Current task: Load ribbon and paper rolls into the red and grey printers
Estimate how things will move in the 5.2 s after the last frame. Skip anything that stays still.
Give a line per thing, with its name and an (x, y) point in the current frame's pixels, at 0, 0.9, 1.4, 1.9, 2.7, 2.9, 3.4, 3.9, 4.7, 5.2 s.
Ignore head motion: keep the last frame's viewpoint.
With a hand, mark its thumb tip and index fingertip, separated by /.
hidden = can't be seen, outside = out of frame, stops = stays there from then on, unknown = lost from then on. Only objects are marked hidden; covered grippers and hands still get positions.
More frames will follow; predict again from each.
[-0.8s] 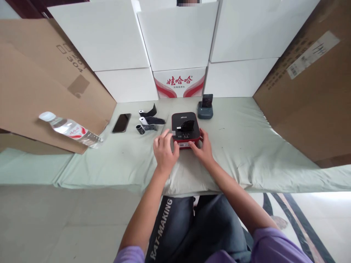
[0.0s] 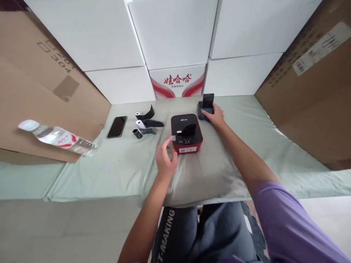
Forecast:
thin roll with crinkled black strip: (189, 129) (189, 129) (189, 129) (189, 129) (189, 129) (188, 133) (189, 129) (189, 127) (148, 134) (135, 143)
left hand: (172, 149)/(171, 138) (172, 150)/(172, 137) (172, 149)/(174, 133) (172, 148)/(174, 131) (173, 131)/(178, 126) (181, 129)/(182, 129) (184, 129)/(183, 127) (184, 131)/(182, 129) (138, 118)/(141, 124) (124, 135)/(121, 139)
right hand: (203, 112)/(211, 103) (207, 110)/(211, 104) (214, 105)/(220, 101) (216, 106)/(223, 103) (217, 109)/(222, 105) (217, 111)/(223, 105) (216, 112)/(221, 106) stops

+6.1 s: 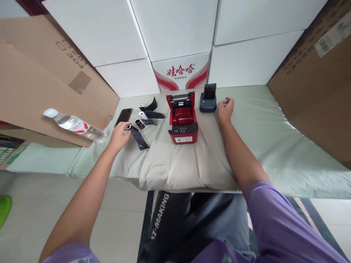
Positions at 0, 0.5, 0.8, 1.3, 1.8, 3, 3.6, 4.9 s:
white paper roll with long black strip: (147, 115) (147, 115) (149, 112) (157, 110) (163, 112) (155, 126) (179, 116) (184, 122)
right hand: (220, 101)/(225, 98) (219, 103)/(224, 98) (220, 104)/(225, 98) (220, 104)/(224, 99) (220, 105)/(225, 99) (220, 103)/(225, 99) (220, 103)/(225, 99) (198, 96)/(193, 97)

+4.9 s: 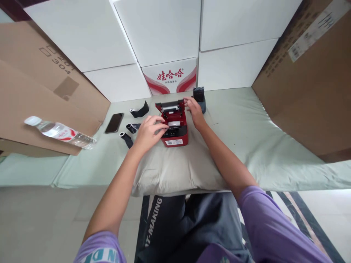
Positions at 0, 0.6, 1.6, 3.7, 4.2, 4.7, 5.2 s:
red and black printer: (174, 127) (174, 128) (170, 104) stops
small grey printer: (201, 104) (201, 104) (201, 104) (197, 103) (194, 110) (181, 128) (180, 130)
white paper roll with long black strip: (174, 125) (164, 95) stops
small roll with glossy black strip: (199, 94) (199, 94) (199, 94) (199, 94) (196, 100) (180, 118) (180, 117)
left hand: (166, 129)/(169, 129) (164, 123)/(166, 116) (163, 104)/(162, 98) unknown
right hand: (186, 100)/(182, 100) (181, 117)/(178, 111) unknown

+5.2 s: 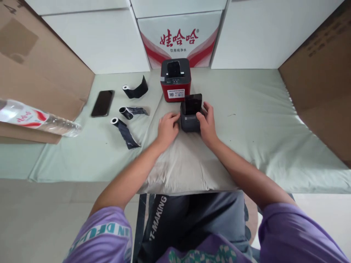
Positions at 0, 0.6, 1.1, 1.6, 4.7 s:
small grey printer: (191, 119) (192, 120) (186, 124) (184, 125) (187, 129)
small roll with glossy black strip: (193, 104) (194, 107) (138, 103) stops
left hand: (174, 123)/(182, 115) (172, 120)/(180, 117) (167, 118)/(174, 116) (174, 115)/(176, 107) (135, 97)/(131, 90)
right hand: (197, 112)/(202, 102) (204, 112)/(202, 109) (202, 112)/(201, 111) (200, 115)/(200, 111) (194, 116)/(195, 110)

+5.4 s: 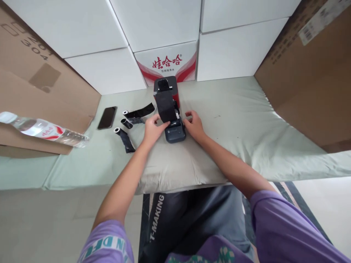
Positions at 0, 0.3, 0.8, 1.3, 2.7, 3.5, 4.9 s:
white paper roll with curled black strip: (167, 111) (170, 114) (170, 114) (171, 113) (168, 121) (169, 120) (171, 116)
left hand: (167, 121)/(164, 120) (170, 122)/(168, 117) (169, 122)/(168, 117) (171, 122)/(168, 116) (173, 131)/(165, 117) (173, 128)/(169, 117) (167, 121)/(165, 114)
right hand: (184, 120)/(185, 116) (184, 119)/(185, 115) (182, 120)/(178, 116) (178, 121)/(176, 113) (174, 133)/(173, 113) (173, 128)/(177, 113) (175, 122)/(176, 115)

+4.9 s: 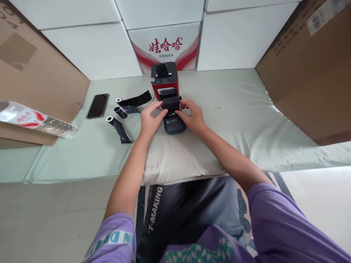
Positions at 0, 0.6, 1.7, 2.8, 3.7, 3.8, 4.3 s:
small grey printer: (173, 121) (173, 121) (174, 119) (173, 119) (194, 82) stops
white paper roll with curled black strip: (171, 105) (171, 105) (172, 111) (172, 104) (198, 69) stops
left hand: (167, 110)/(165, 103) (165, 113)/(164, 107) (165, 112)/(171, 117) (165, 111)/(165, 106) (163, 111)/(164, 105) stops
right hand: (175, 111)/(176, 104) (178, 110)/(174, 106) (182, 99)/(179, 89) (178, 108)/(176, 101) (187, 90)/(206, 71) (187, 90)/(204, 72) (187, 86)/(199, 71)

